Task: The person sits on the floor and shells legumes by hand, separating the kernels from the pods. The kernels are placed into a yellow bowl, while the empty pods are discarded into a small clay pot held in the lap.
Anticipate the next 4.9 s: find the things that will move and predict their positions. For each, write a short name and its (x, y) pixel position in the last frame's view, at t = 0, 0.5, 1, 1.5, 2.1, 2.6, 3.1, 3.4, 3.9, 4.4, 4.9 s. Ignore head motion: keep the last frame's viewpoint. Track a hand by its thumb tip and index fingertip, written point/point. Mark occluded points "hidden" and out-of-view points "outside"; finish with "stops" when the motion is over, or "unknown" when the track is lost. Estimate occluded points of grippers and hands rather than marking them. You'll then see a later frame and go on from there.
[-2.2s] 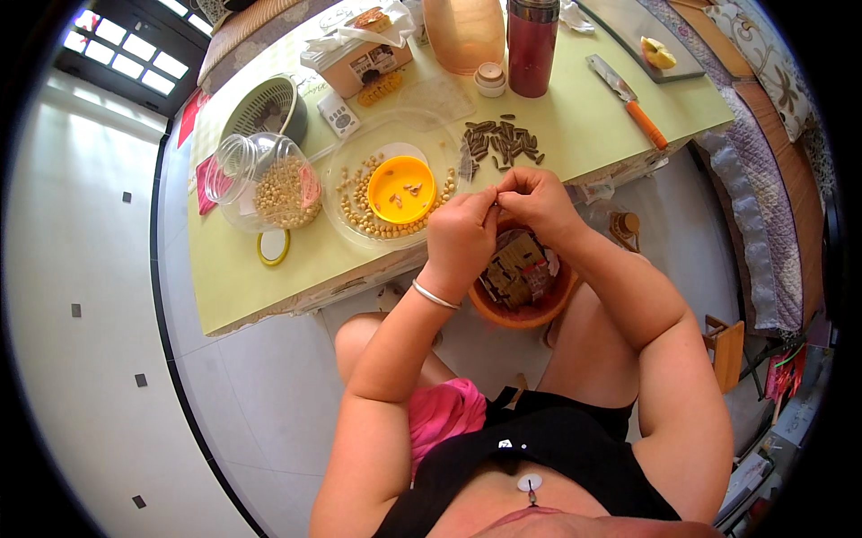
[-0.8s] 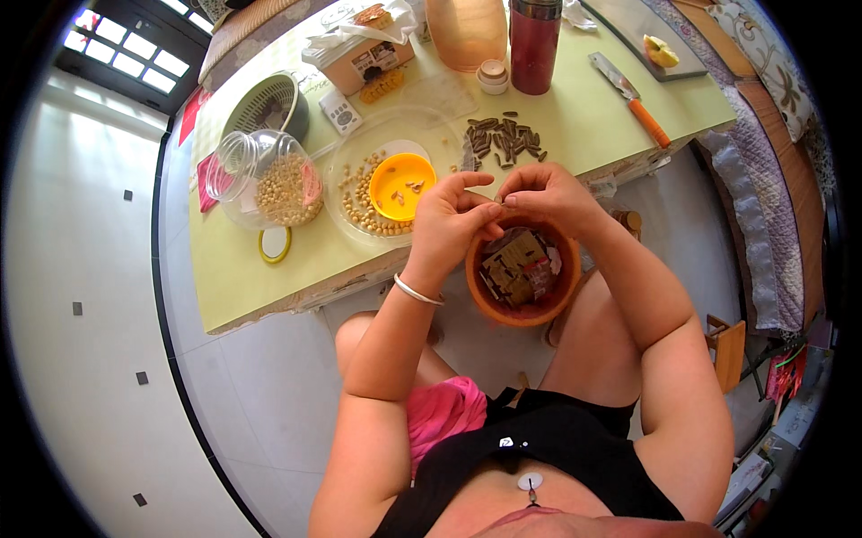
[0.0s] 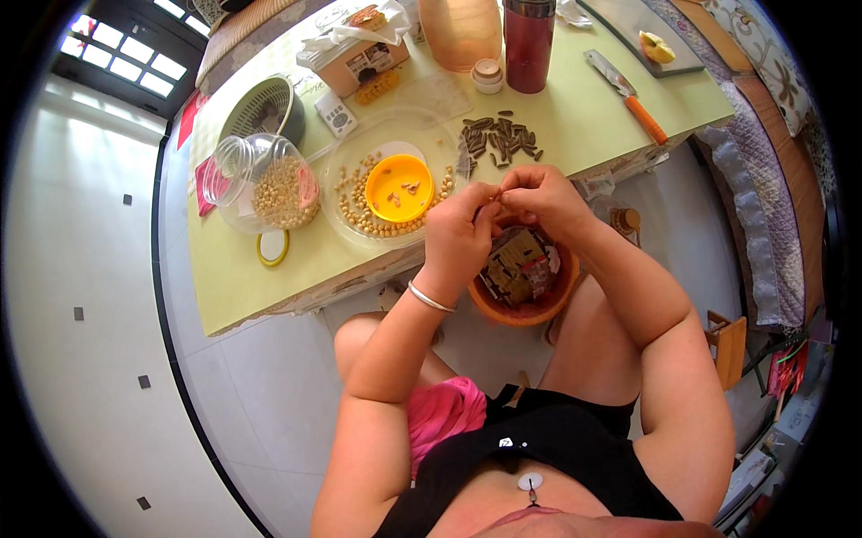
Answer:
sunflower seed: hidden hidden (498, 141) (482, 189) (490, 191) (494, 196) (495, 196) (499, 198) hidden hidden hidden
left hand: (493, 202)/(498, 193) (422, 184)/(415, 181) (446, 190)/(435, 185) (478, 192)/(478, 173) (486, 196)/(488, 186) (492, 201)/(491, 186) (492, 197)/(488, 183) (491, 194)/(488, 185) (400, 172)/(397, 166) (413, 184)/(414, 178) (503, 227)/(497, 205)
right hand: (503, 198)/(502, 200) (508, 216)/(510, 208) (503, 148)/(504, 141) (493, 186)/(489, 180) (491, 189)/(487, 192) (493, 192)/(497, 197) (500, 190)/(501, 193) (506, 189)/(505, 191) (512, 229)/(518, 225) (540, 138)/(538, 126) (527, 134)/(531, 128)

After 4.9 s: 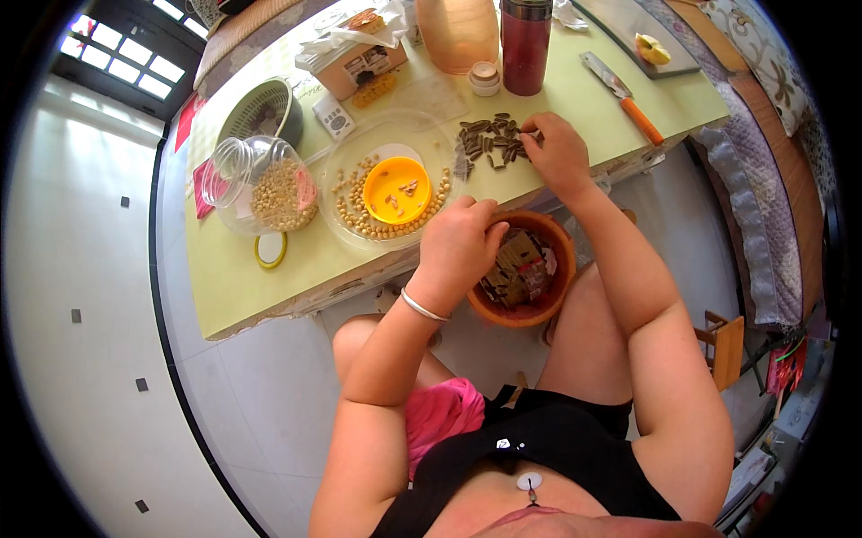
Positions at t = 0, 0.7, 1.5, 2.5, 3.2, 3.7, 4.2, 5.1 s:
sunflower seed: (520, 133) (486, 189) (485, 189) (488, 196) (488, 197) hidden hidden hidden
left hand: (500, 228)/(494, 207) (473, 194)/(472, 186) (483, 195)/(484, 182) (487, 203)/(486, 197) (483, 197)/(481, 186) (394, 190)/(396, 180) (490, 234)/(487, 222) (497, 210)/(492, 195)
right hand: (523, 136)/(527, 130) (495, 186)/(490, 183) (489, 187)/(488, 193) (485, 197)/(488, 200) (494, 193)/(493, 193) (508, 218)/(503, 216) (538, 136)/(538, 133) (518, 147)/(521, 142)

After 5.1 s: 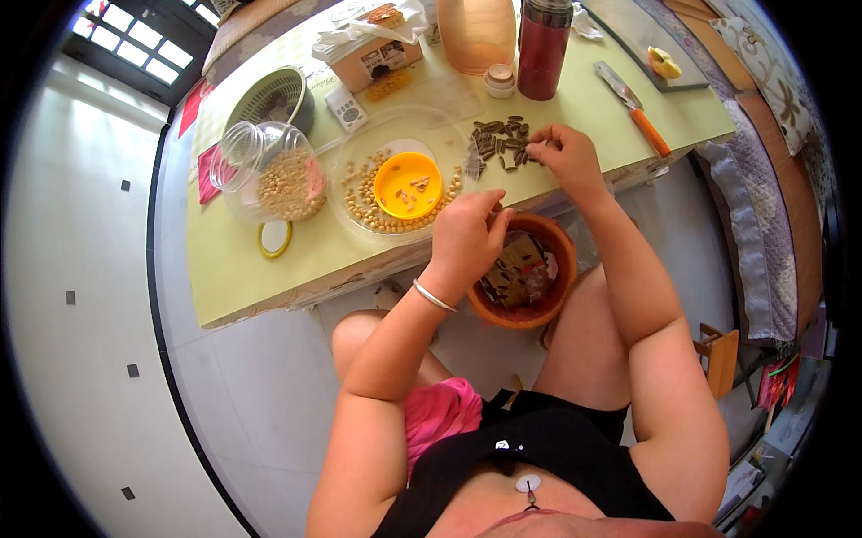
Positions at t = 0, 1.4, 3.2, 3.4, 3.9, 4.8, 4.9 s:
sunflower seed: (527, 145) (497, 196) hidden hidden hidden hidden hidden
sunflower seed: hidden hidden hidden (541, 160) (504, 200) stops
left hand: (506, 211)/(502, 196) (494, 208)/(494, 195) (505, 248)/(501, 237) (509, 240)/(502, 229) (505, 202)/(504, 189) (499, 205)/(499, 194) (498, 207)/(499, 195)
right hand: (528, 150)/(531, 145) (495, 197)/(495, 200) (531, 197)/(529, 192) (549, 164)/(547, 154) (512, 199)/(512, 190) (505, 198)/(505, 203) (504, 197)/(508, 202)

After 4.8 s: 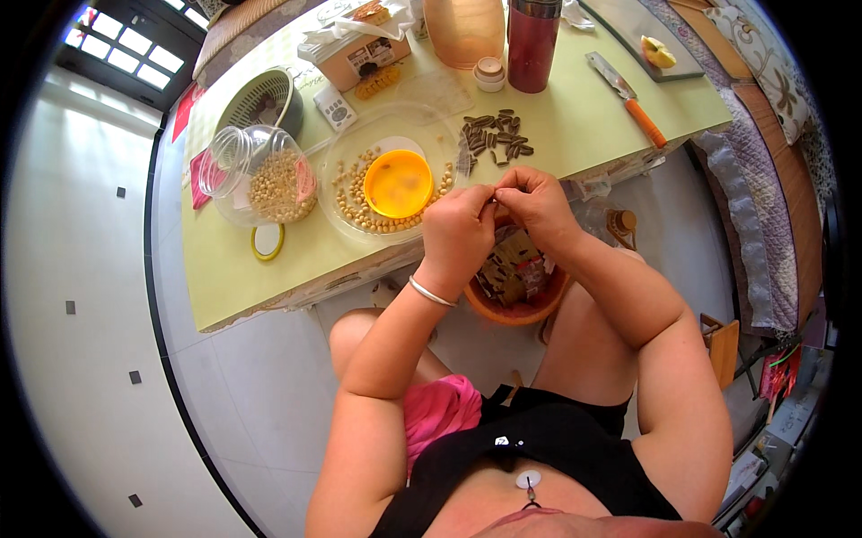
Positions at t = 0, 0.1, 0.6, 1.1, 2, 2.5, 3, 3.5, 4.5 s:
sunflower seed: hidden hidden hidden hidden (503, 214) (496, 207) (489, 200) stops
left hand: (493, 201)/(492, 190) (492, 203)/(492, 190) (499, 203)/(494, 186) (478, 188)/(477, 180) (412, 188)/(414, 178) (493, 217)/(488, 210) (484, 197)/(488, 191) (489, 204)/(491, 196) (486, 192)/(481, 181)
right hand: (498, 194)/(499, 198) (498, 193)/(502, 198) (505, 190)/(512, 196) (504, 195)/(507, 200) (492, 195)/(484, 217) (494, 181)/(476, 200) (491, 192)/(489, 196) (493, 195)/(491, 199) (501, 193)/(501, 194)

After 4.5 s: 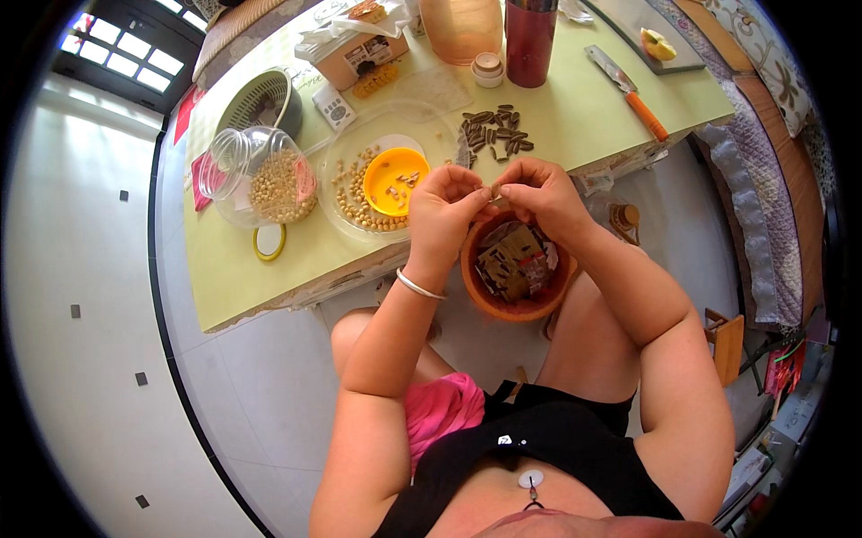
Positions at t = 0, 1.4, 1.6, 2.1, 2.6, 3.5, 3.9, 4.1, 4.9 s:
sunflower seed: hidden (526, 132) (506, 151) (489, 181) (493, 189) (494, 189) (493, 190) (494, 194) hidden
left hand: (486, 189)/(481, 178) (491, 205)/(485, 191) (487, 188)/(481, 174) (482, 185)/(482, 174) (489, 197)/(491, 188) (488, 190)/(486, 175) (492, 194)/(492, 182) (481, 185)/(482, 176) (467, 214)/(467, 203)
right hand: (502, 189)/(501, 190) (531, 138)/(529, 124) (513, 161)/(503, 132) (492, 183)/(491, 187) (494, 190)/(490, 192) (503, 180)/(500, 179) (496, 184)/(498, 188) (497, 182)/(498, 186) (527, 148)/(523, 142)

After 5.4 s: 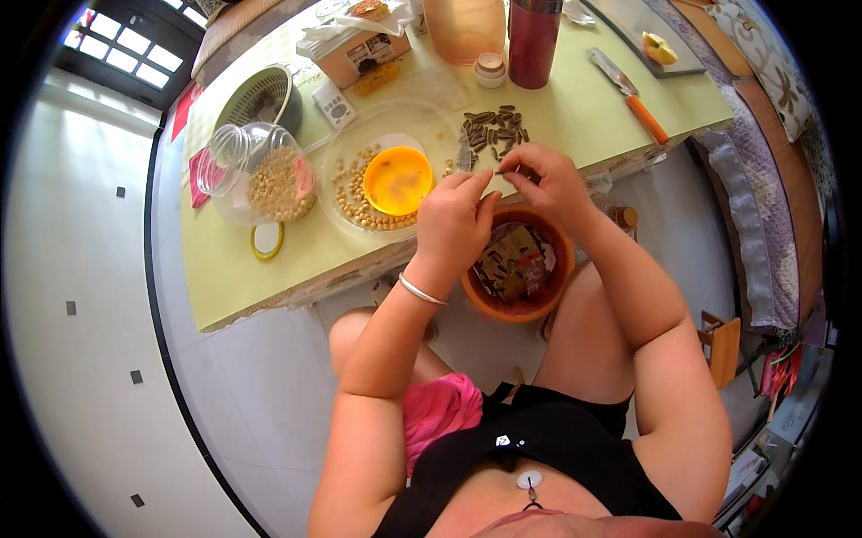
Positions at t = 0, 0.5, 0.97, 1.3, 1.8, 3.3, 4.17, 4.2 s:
sunflower seed: (498, 172) (497, 183) (498, 189) (497, 190) (496, 188) hidden hidden hidden
sunflower seed: hidden hidden hidden hidden hidden (503, 157) (497, 189) (497, 190)
right hand: (510, 176)/(507, 166) (496, 188)/(494, 187) (497, 188)/(494, 191) (503, 186)/(504, 188) (505, 187)/(504, 187) (508, 161)/(511, 157) (499, 187)/(496, 190) (500, 187)/(497, 191)

